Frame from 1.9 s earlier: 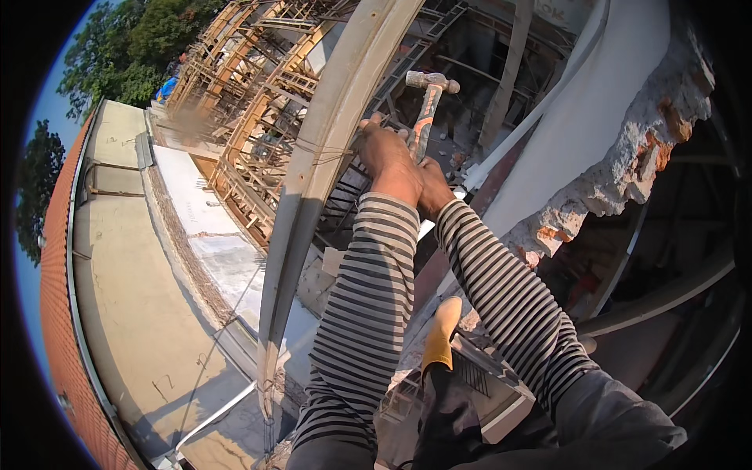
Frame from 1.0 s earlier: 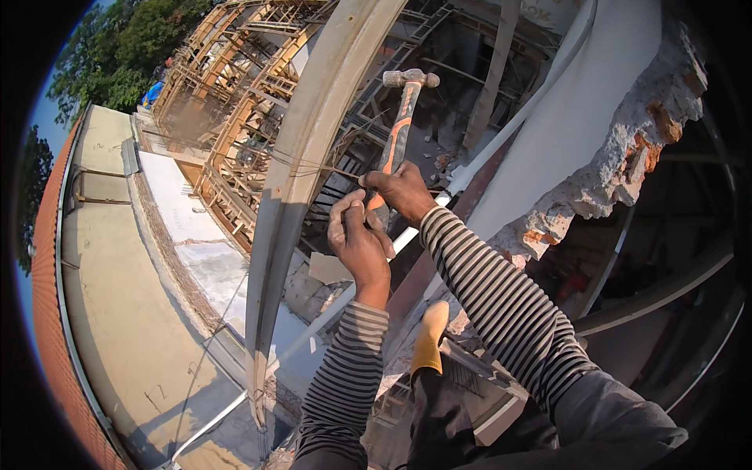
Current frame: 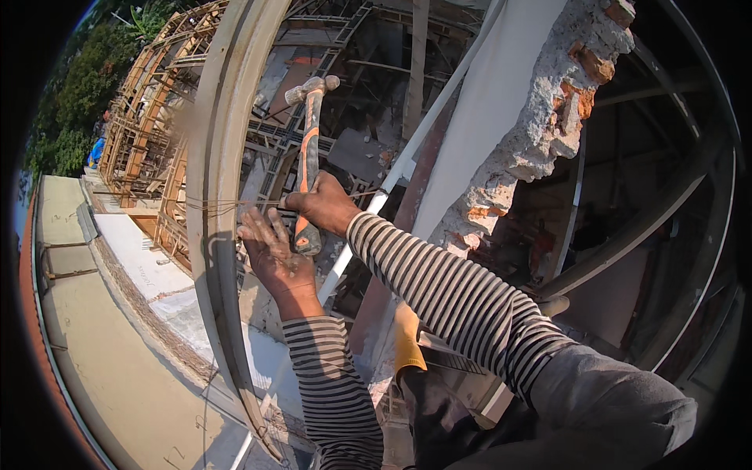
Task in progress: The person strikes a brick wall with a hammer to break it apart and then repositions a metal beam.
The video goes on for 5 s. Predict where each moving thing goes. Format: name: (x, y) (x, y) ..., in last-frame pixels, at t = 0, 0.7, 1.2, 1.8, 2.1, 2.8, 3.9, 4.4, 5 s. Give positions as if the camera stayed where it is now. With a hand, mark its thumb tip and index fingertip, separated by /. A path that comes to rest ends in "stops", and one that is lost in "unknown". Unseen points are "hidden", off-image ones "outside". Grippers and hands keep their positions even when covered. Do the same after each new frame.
ball-peen hammer with orange and grey handle: (309, 153) (511, 343) (548, 346) (541, 336) (561, 301) (601, 267) (615, 245) (606, 244) (590, 229)
left hand: (244, 234)/(247, 213) (362, 161)/(318, 127) (307, 38)/(251, 12) (227, 68)/(166, 45) (223, 68)/(165, 62) (230, 53)/(186, 53) (227, 57)/(175, 60) (237, 52)/(197, 59) (253, 39)/(207, 51)
right hand: (287, 201)/(300, 195) (500, 374)/(501, 363) (542, 349)/(538, 352) (533, 341)/(532, 346) (547, 299)/(548, 303) (584, 258)/(586, 265) (597, 243)/(599, 248) (586, 269)/(590, 266) (541, 251)/(547, 257)

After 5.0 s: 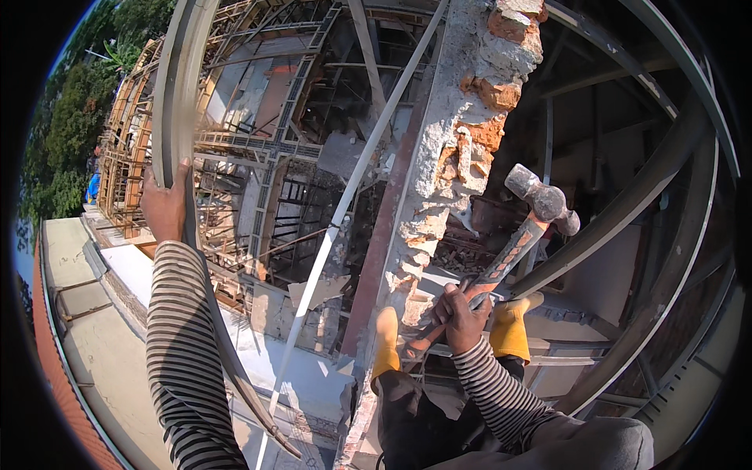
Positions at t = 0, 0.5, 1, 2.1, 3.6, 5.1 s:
ball-peen hammer with orange and grey handle: (502, 264) (487, 249) (440, 238) (530, 358) (536, 264) (462, 282)
left hand: (185, 159)/(159, 166) (350, 163)/(345, 139) (373, 135)/(406, 139) (363, 318)/(384, 312) (402, 119)/(391, 123) (368, 175)/(373, 179)
right hand: (444, 289)/(453, 293) (435, 276)/(442, 280) (414, 281)/(420, 278) (529, 379)/(533, 383) (513, 264)/(511, 269) (451, 305)/(450, 303)

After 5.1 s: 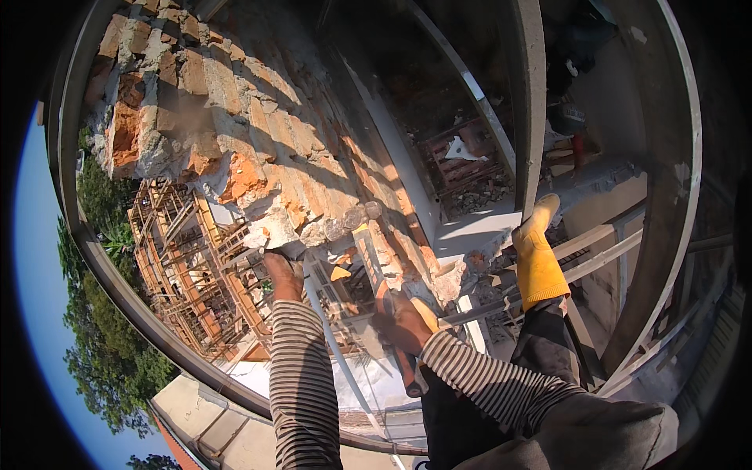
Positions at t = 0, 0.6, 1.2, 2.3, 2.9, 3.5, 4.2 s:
ball-peen hammer with orange and grey handle: (378, 286) (398, 297) (426, 268) (459, 261) (439, 271) (419, 295) (427, 308)
left hand: (268, 240)/(281, 235) (275, 244)/(283, 242) (294, 247)/(306, 252) (294, 249)/(304, 254) (292, 248)/(304, 251) (203, 352)/(169, 363) (177, 351)/(176, 368)
right hand: (374, 316)/(375, 313) (393, 326)/(395, 322) (415, 284)/(414, 280) (429, 273)/(430, 270) (421, 287)/(425, 288) (419, 301)/(421, 302) (422, 321)/(422, 324)

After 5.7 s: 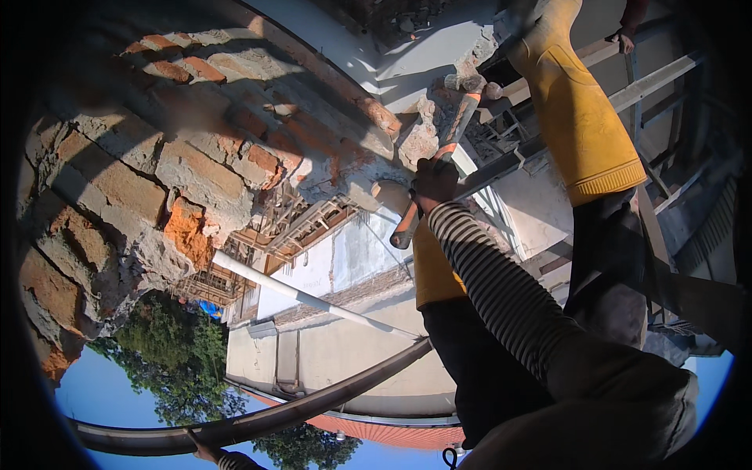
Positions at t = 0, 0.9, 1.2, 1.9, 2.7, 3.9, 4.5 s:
ball-peen hammer with orange and grey handle: (447, 150) (450, 162) (398, 184) (434, 169) (443, 153) (391, 181) (415, 170)
right hand: (420, 166)/(423, 167) (426, 181)/(427, 187) (391, 207)/(395, 213) (412, 193)/(413, 199) (406, 183)/(408, 190) (387, 204)/(392, 198) (407, 192)/(413, 194)

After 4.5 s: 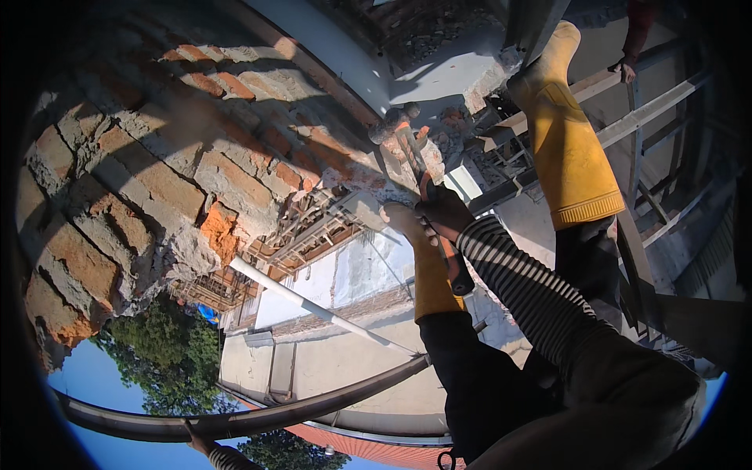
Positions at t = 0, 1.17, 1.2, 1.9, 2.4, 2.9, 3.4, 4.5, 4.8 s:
ball-peen hammer with orange and grey handle: (425, 188) (452, 147) (453, 140) (382, 221) (466, 249) (686, 358) hidden hidden hidden
left hand: (181, 417)/(191, 434) (185, 418)/(192, 424) (182, 417)/(190, 424) (181, 418)/(192, 430) (193, 403)/(197, 413) (132, 430)/(128, 456) unknown
right hand: (416, 208)/(422, 210) (431, 165)/(437, 170) (423, 164)/(427, 168) (379, 231)/(383, 234) (477, 256)/(488, 244) (640, 411)/(667, 360) unknown

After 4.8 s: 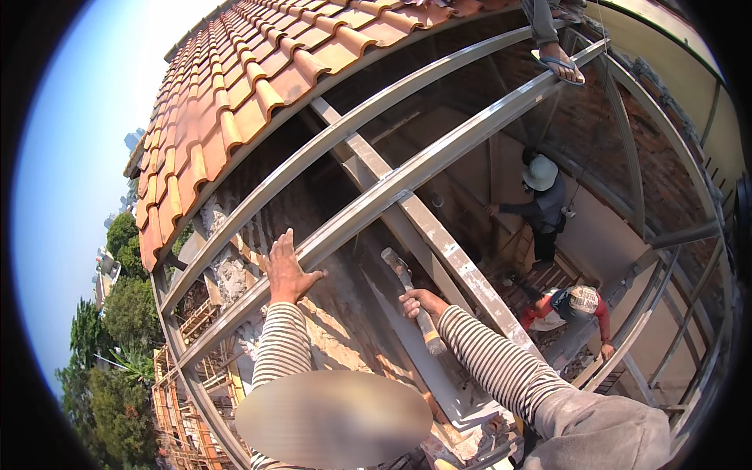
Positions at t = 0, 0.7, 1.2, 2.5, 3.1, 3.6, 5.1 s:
ball-peen hammer with orange and grey handle: (414, 298) (457, 374) (510, 405) (555, 413) (552, 432) (550, 443) (626, 372)
long grey metal beam: (370, 206) (352, 215) (349, 224) (395, 310) (489, 269) (481, 303) outside
left hand: (323, 275)/(289, 230) (295, 258)/(293, 236) (308, 265)/(301, 249) (367, 337)/(361, 323) (391, 400)/(381, 378) (373, 469)/(364, 451) outside
right hand: (399, 295)/(406, 295) (454, 387)/(456, 388) (522, 421)/(524, 423) (561, 431)/(564, 428) (551, 456)/(559, 449) (550, 469)/(559, 458) (617, 369)/(610, 360)

